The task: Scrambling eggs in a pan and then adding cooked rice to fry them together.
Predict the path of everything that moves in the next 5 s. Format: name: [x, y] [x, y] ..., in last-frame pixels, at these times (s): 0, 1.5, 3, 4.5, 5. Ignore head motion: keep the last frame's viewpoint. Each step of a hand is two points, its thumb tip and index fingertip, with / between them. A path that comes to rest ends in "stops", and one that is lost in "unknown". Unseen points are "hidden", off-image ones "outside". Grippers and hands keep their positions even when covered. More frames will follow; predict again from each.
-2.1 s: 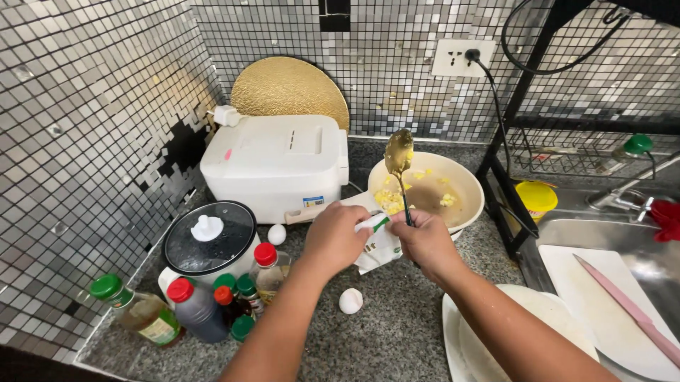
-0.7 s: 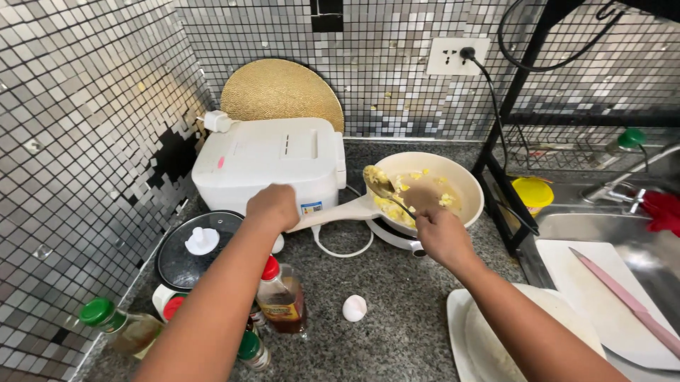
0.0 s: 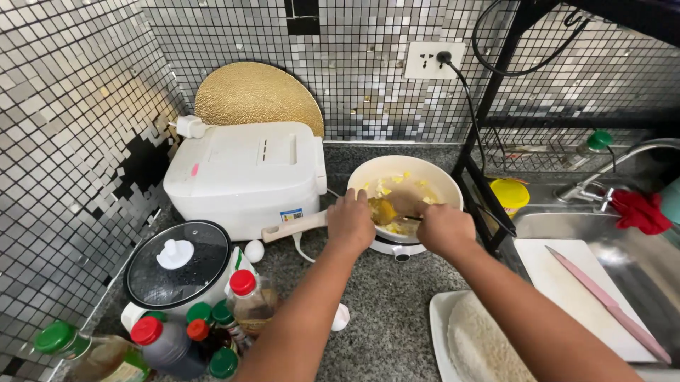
gold spoon with dark green handle: [395, 214] [415, 217] [407, 192] [409, 200] [426, 191]
left hand: [365, 222]/[363, 195] [338, 223]/[338, 206] [339, 224]/[338, 208] [342, 230]/[341, 206] [347, 234]/[342, 205]
right hand: [428, 223]/[417, 213] [434, 205]/[440, 202] [432, 204]/[428, 198] [433, 202]/[432, 203] [453, 195]/[452, 195]

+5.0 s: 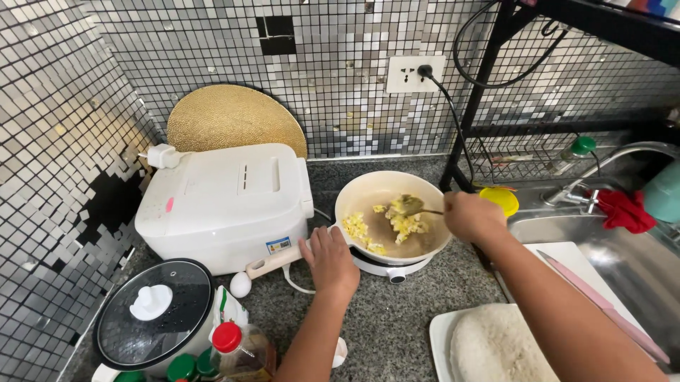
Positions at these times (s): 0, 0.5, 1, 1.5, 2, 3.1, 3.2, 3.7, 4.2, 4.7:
gold spoon with dark green handle: [421, 208] [423, 221] [427, 192] [411, 225] [389, 210] [401, 217] [417, 203] [388, 235] [402, 197] [423, 207]
right hand: [449, 210]/[447, 210] [442, 216]/[439, 213] [449, 202]/[446, 196] [443, 222]/[442, 217] [419, 219]/[419, 216] [436, 219]/[436, 219] [452, 206]/[455, 205] [411, 233]/[412, 233] [413, 205]/[422, 201] [443, 209]/[443, 206]

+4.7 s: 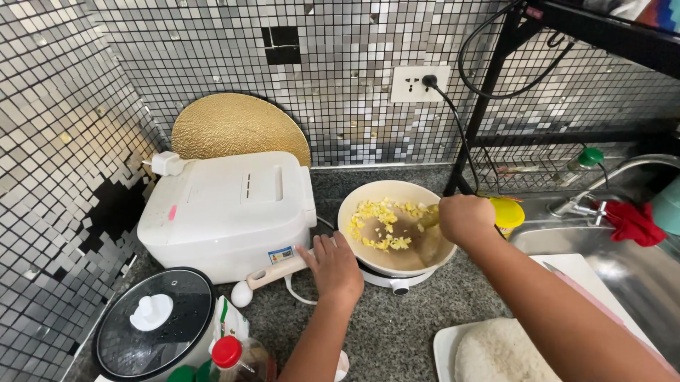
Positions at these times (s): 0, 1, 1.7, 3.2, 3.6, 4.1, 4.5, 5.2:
gold spoon with dark green handle: [431, 218] [383, 236] [437, 208] [448, 235] [509, 239] [602, 356] [583, 359] [599, 335]
square white floral plate: [494, 359] [494, 359] [494, 359] [494, 359] [494, 359] [491, 372] [469, 354] [436, 339]
mound of cooked white rice: [501, 353] [501, 353] [501, 353] [501, 353] [501, 353] [492, 357] [474, 343] [443, 326]
left hand: [344, 264]/[333, 233] [340, 267]/[333, 241] [351, 271]/[340, 231] [404, 318]/[389, 274] [427, 350]/[409, 308] outside outside outside
right hand: [452, 220]/[452, 216] [411, 241]/[412, 237] [461, 221]/[457, 212] [497, 271]/[480, 246] [545, 289]/[554, 286] outside outside outside

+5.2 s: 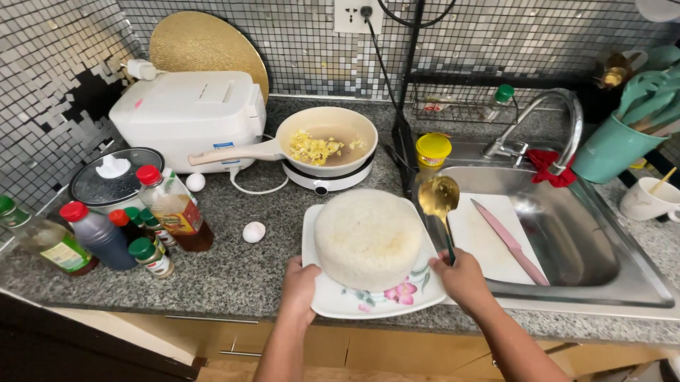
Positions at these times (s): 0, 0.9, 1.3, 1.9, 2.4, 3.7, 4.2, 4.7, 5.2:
gold spoon with dark green handle: [443, 214] [355, 189] [354, 203] [328, 204] [318, 216] [341, 223] [323, 204] [323, 228] [317, 223]
square white floral plate: [372, 260] [352, 270] [354, 276] [354, 280] [355, 283] [353, 271] stops
mound of cooked white rice: [368, 239] [347, 247] [350, 256] [346, 260] [346, 264] [348, 251] [348, 254] [346, 255] [338, 251]
left hand: [316, 269]/[314, 258] [276, 266]/[291, 247] [286, 271]/[296, 260] [286, 265]/[286, 261] [289, 276]/[276, 283] [284, 267]/[277, 278] [275, 266]/[274, 276] [271, 266]/[274, 274] [276, 261]/[277, 272]
right hand: [433, 261]/[440, 263] [385, 191]/[393, 191] [376, 198]/[397, 196] [341, 194]/[351, 185] [331, 202]/[331, 201] [351, 224]/[366, 225] [347, 186]/[351, 183] [345, 211]/[347, 209] [334, 248]/[339, 245]

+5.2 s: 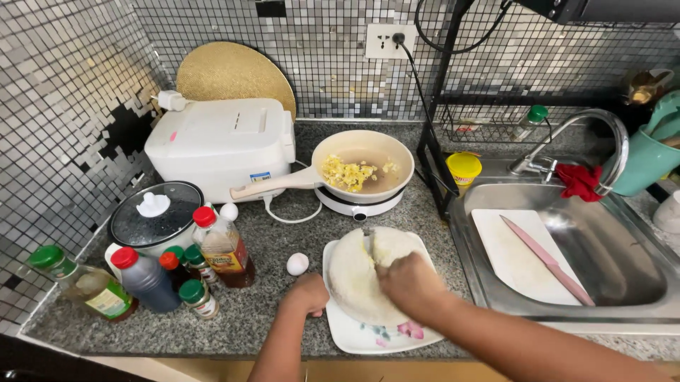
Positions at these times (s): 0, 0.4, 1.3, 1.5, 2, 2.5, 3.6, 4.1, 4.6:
gold spoon with dark green handle: [373, 255] [402, 273] [412, 270] [398, 254] [356, 251] hidden [347, 330] [408, 246] [427, 235]
square white floral plate: [385, 293] [389, 296] [388, 293] [385, 299] [373, 291] [370, 291] [363, 284] [359, 297] [392, 315]
mound of cooked white rice: [372, 274] [383, 277] [383, 273] [380, 279] [369, 271] [371, 272] [364, 267] [363, 280] [390, 294]
half chunk of cooked white rice: hidden hidden [402, 276] [395, 281] [367, 239] [376, 252] [391, 270] [391, 288] [420, 292]
left hand: [321, 292]/[322, 303] [322, 296]/[325, 306] [330, 288]/[324, 290] [325, 282]/[320, 284] [313, 284]/[310, 282] [317, 284]/[313, 283] [318, 310]/[317, 290] [300, 292]/[315, 279] [336, 341]/[354, 306]
right hand: [395, 281]/[398, 277] [419, 262]/[429, 250] [442, 274]/[448, 260] [436, 254]/[441, 252] [375, 264]/[381, 270] [379, 311]/[387, 303] [382, 343]/[393, 348] [429, 276]/[438, 276] [462, 265]/[467, 259]

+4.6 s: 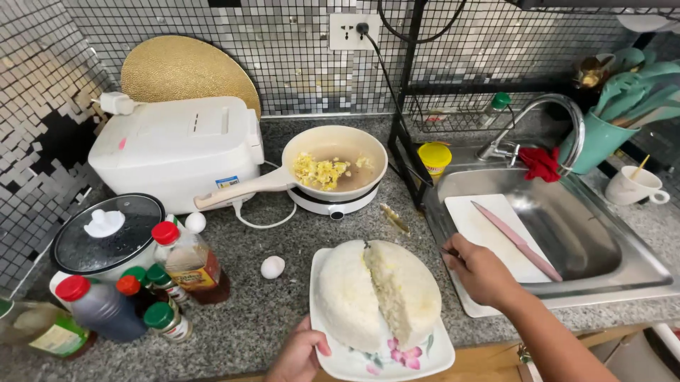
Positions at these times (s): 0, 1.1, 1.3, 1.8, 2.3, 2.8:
gold spoon with dark green handle: [409, 230] [350, 179] [356, 168] [360, 162] [363, 152] [381, 144]
square white floral plate: [379, 315] [290, 199] [289, 195] [294, 197] [292, 197] [282, 194]
mound of cooked white rice: [376, 294] [282, 182] [280, 181] [275, 187] [271, 187] [260, 184]
half chunk of cooked white rice: [406, 289] [312, 157] [311, 152] [312, 152] [315, 148] [336, 149]
left hand: [324, 350]/[340, 310] [272, 240]/[264, 212] [271, 235]/[263, 206] [276, 234]/[267, 208] [271, 231]/[264, 210] [264, 228]/[258, 205]
right hand: [446, 258]/[450, 252] [390, 190]/[390, 186] [393, 184]/[395, 180] [392, 178]/[395, 176] [392, 171]/[396, 171] [404, 161]/[407, 161]

